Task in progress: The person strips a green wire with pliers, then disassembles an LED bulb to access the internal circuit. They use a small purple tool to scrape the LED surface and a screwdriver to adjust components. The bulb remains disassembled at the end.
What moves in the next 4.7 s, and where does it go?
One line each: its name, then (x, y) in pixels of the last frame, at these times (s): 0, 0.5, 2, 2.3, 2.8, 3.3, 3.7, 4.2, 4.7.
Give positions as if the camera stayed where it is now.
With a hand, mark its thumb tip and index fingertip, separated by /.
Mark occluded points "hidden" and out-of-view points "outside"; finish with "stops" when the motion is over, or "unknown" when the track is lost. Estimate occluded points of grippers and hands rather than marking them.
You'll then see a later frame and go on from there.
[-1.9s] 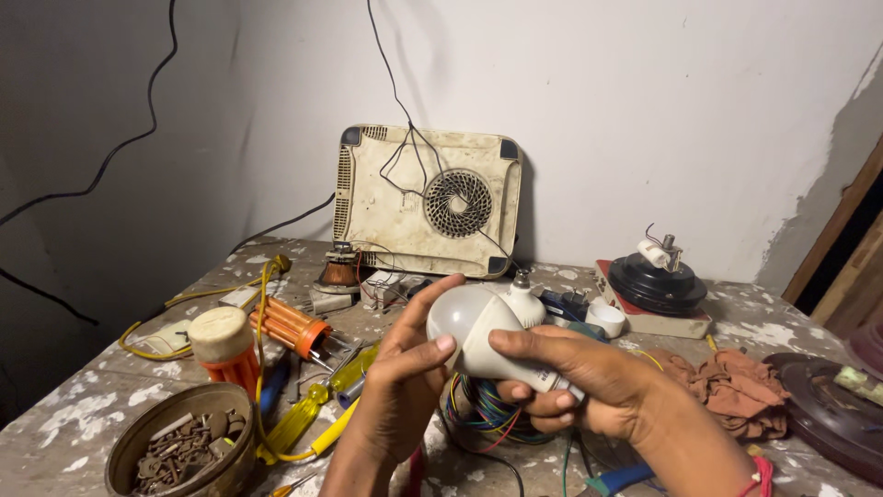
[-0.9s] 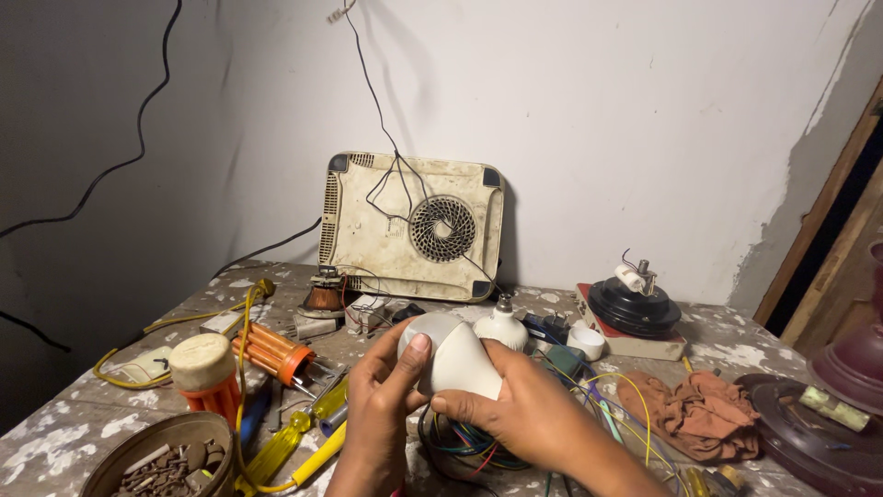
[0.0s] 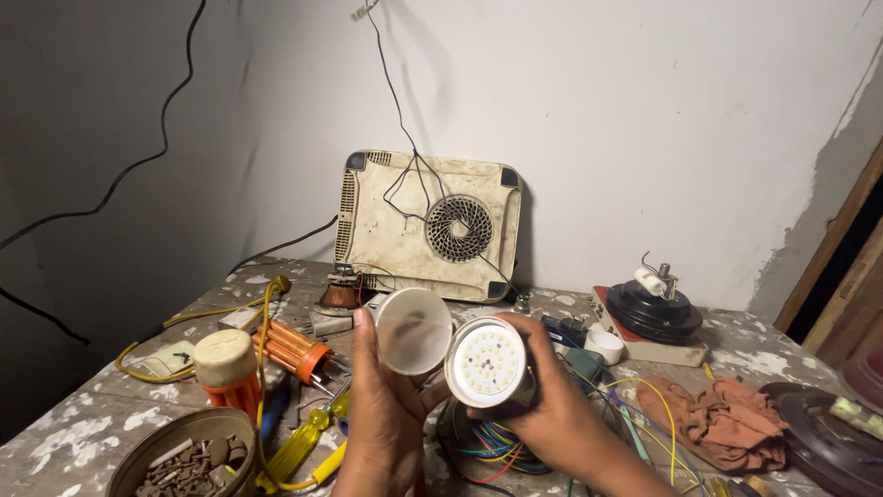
white LED bulb body: (488, 363) (501, 364) (514, 366) (510, 365) (509, 366) (507, 371) (511, 373) (520, 362) (537, 337)
translucent bulb dome: (413, 331) (420, 330) (425, 329) (427, 329) (428, 330) (428, 330) (428, 328) (430, 329) (442, 331)
left hand: (355, 308)/(414, 304) (364, 309)/(423, 306) (361, 307)/(431, 306) (364, 308)/(434, 305) (368, 310)/(431, 303) (369, 311)/(431, 303) (370, 311)/(432, 303) (373, 311)/(437, 306) (385, 313)/(446, 313)
right hand: (470, 416)/(494, 322) (490, 402)/(506, 317) (482, 417)/(517, 325) (485, 416)/(519, 326) (482, 416)/(515, 325) (481, 421)/(518, 322) (486, 418)/(523, 320) (533, 361)/(512, 339) (583, 313)/(513, 333)

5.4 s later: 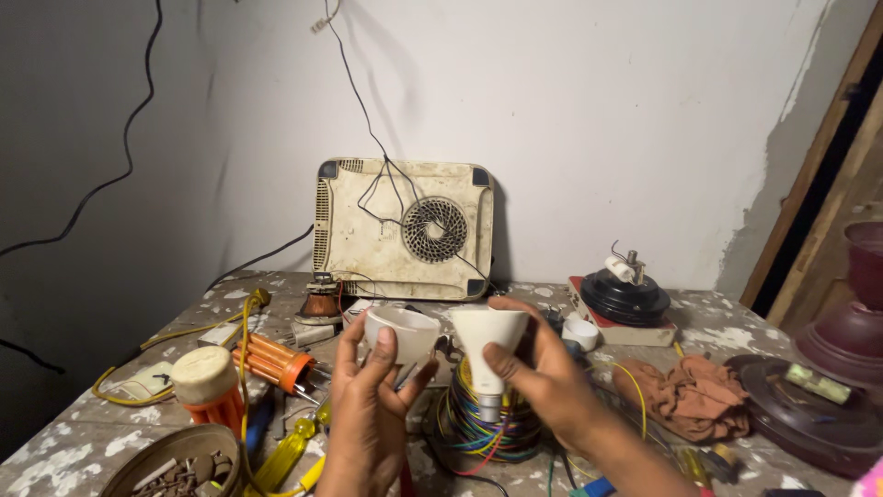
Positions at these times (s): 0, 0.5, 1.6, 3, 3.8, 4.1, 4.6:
white LED bulb body: (488, 351) (485, 370) (524, 396) (507, 405) (487, 415) (478, 414) (451, 362)
translucent bulb dome: (403, 335) (406, 356) (427, 392) stops
purple and mint toothbrush: hidden (608, 405) hidden (592, 402) (668, 383) (664, 350) (552, 340)
left hand: (381, 333)/(373, 313) (420, 357)/(382, 343) (474, 380)/(459, 354) (534, 443)/(485, 371) (504, 461)/(464, 379) (488, 454)/(452, 379) (472, 377)/(424, 335)
right hand: (488, 347)/(490, 306) (472, 420)/(503, 325) (506, 440)/(545, 354) (606, 433)/(614, 418) (661, 342)/(678, 346) (685, 319)/(691, 326) (597, 356)/(595, 348)

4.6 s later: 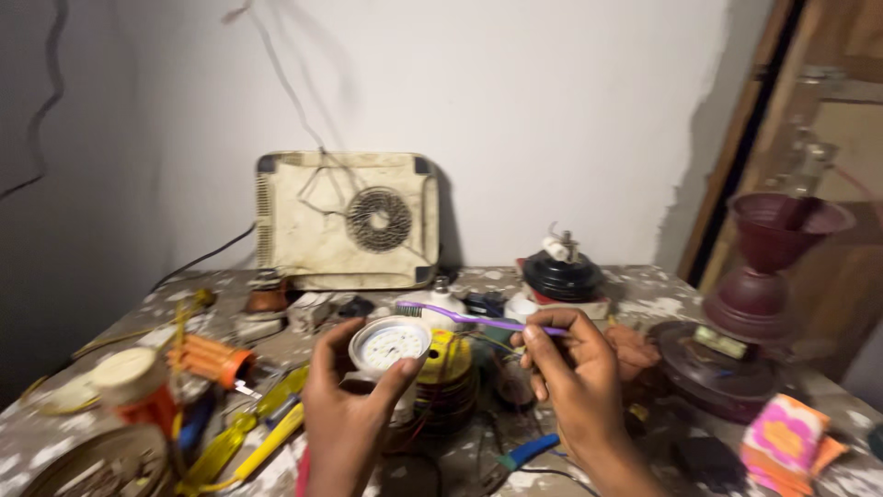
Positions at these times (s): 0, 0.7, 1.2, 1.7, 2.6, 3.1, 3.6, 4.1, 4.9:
white LED bulb body: (390, 348) (376, 381) (347, 421) (330, 427) (366, 445) (426, 475) (446, 493) outside (445, 473)
purple and mint toothbrush: (483, 320) (420, 388) (391, 432) (394, 438) (430, 437) (421, 435) (430, 434) (417, 427) (444, 418)
left hand: (410, 360)/(364, 323) (397, 418)/(344, 363) (385, 454)/(306, 400) (373, 453)/(290, 401) (396, 475)/(323, 417) (360, 448)/(376, 444) (368, 450)/(412, 447) (341, 464)/(407, 441) outside/(409, 420)
right hand: (527, 332)/(526, 325) (472, 398)/(468, 382) (463, 420)/(450, 404) (434, 446)/(423, 428) (445, 431)/(455, 419) (433, 435)/(440, 435) (446, 438)/(457, 435) (430, 431)/(446, 439) (459, 442)/(454, 445)

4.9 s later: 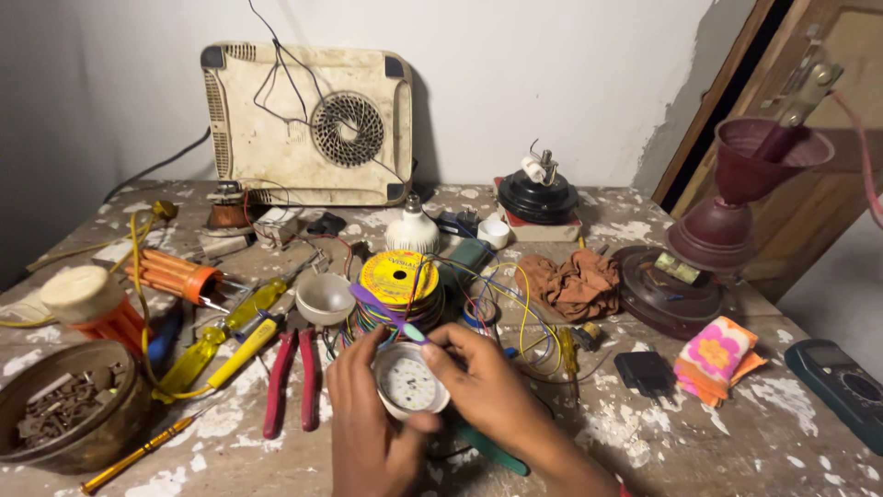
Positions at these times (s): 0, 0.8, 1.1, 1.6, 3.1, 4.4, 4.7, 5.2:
white LED bulb body: (410, 380) (445, 378) (443, 370) (431, 362) (437, 363) (425, 365) (432, 366) (434, 369)
purple and mint toothbrush: (413, 331) (517, 389) (512, 381) (492, 363) (479, 347) (466, 362) (496, 344) (488, 359)
left hand: (444, 406)/(376, 335) (480, 422)/(412, 341) (472, 412)/(414, 339) (455, 396)/(406, 331) (462, 403)/(414, 333) (448, 405)/(400, 335) (455, 408)/(405, 334) (459, 410)/(408, 336)
right hand: (425, 352)/(421, 355) (533, 402)/(539, 387) (529, 398)/(534, 380) (508, 372)/(526, 376) (492, 348)/(512, 348) (479, 356)/(491, 339) (506, 346)/(524, 335) (499, 361)/(515, 350)

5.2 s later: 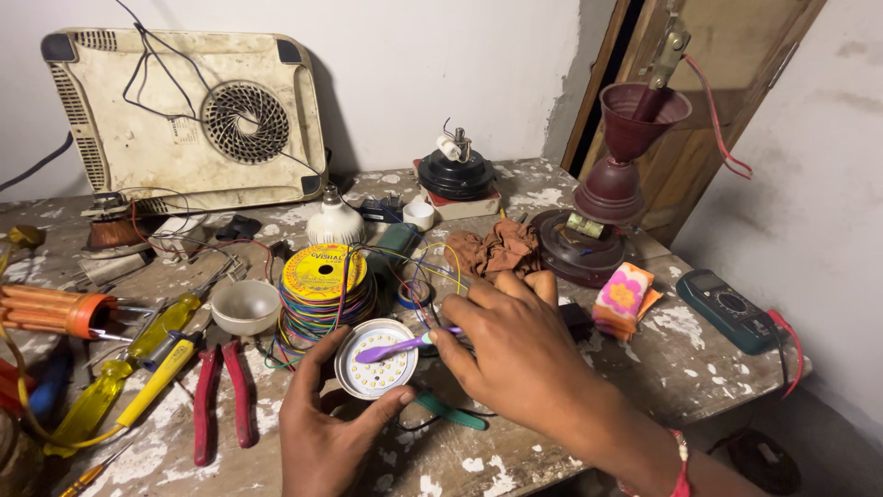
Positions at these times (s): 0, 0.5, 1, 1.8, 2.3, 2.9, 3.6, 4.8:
white LED bulb body: (377, 359) (381, 361) (382, 359) (386, 362) (382, 360) (382, 360) (392, 362) (399, 361)
purple and mint toothbrush: (428, 338) (419, 351) (423, 323) (428, 357) (416, 366) (416, 363) (444, 349) (465, 323)
left hand: (407, 393)/(345, 330) (411, 398)/(350, 331) (413, 395)/(349, 332) (421, 399)/(350, 335) (419, 392)/(345, 341) (421, 393)/(347, 338) (426, 398)/(355, 337) (433, 398)/(363, 337)
right hand: (438, 338)/(452, 325) (434, 347)/(449, 329) (436, 322)/(453, 306) (443, 354)/(459, 340) (428, 369)/(453, 363) (426, 362)/(456, 357) (458, 349)/(474, 329) (478, 326)/(495, 311)

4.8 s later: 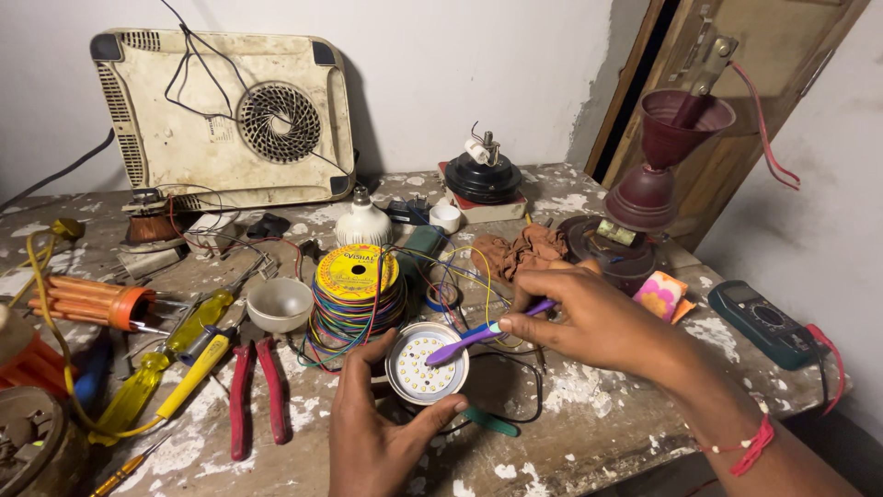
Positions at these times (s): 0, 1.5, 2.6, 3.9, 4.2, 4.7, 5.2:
white LED bulb body: (426, 363) (429, 364) (419, 364) (445, 368) (452, 366) (454, 369) (450, 374)
purple and mint toothbrush: (494, 327) (483, 324) (493, 338) (494, 341) (497, 309) (485, 310) (476, 304)
left hand: (460, 401)/(391, 338) (452, 393)/(401, 337) (444, 390)/(397, 340) (472, 406)/(416, 334) (478, 408)/(421, 335) stops
right hand: (507, 330)/(524, 316) (496, 325)/(517, 313) (504, 340)/(523, 329) (510, 330)/(525, 315) (500, 299)/(507, 283) (487, 286)/(489, 265) (477, 279)/(474, 258)

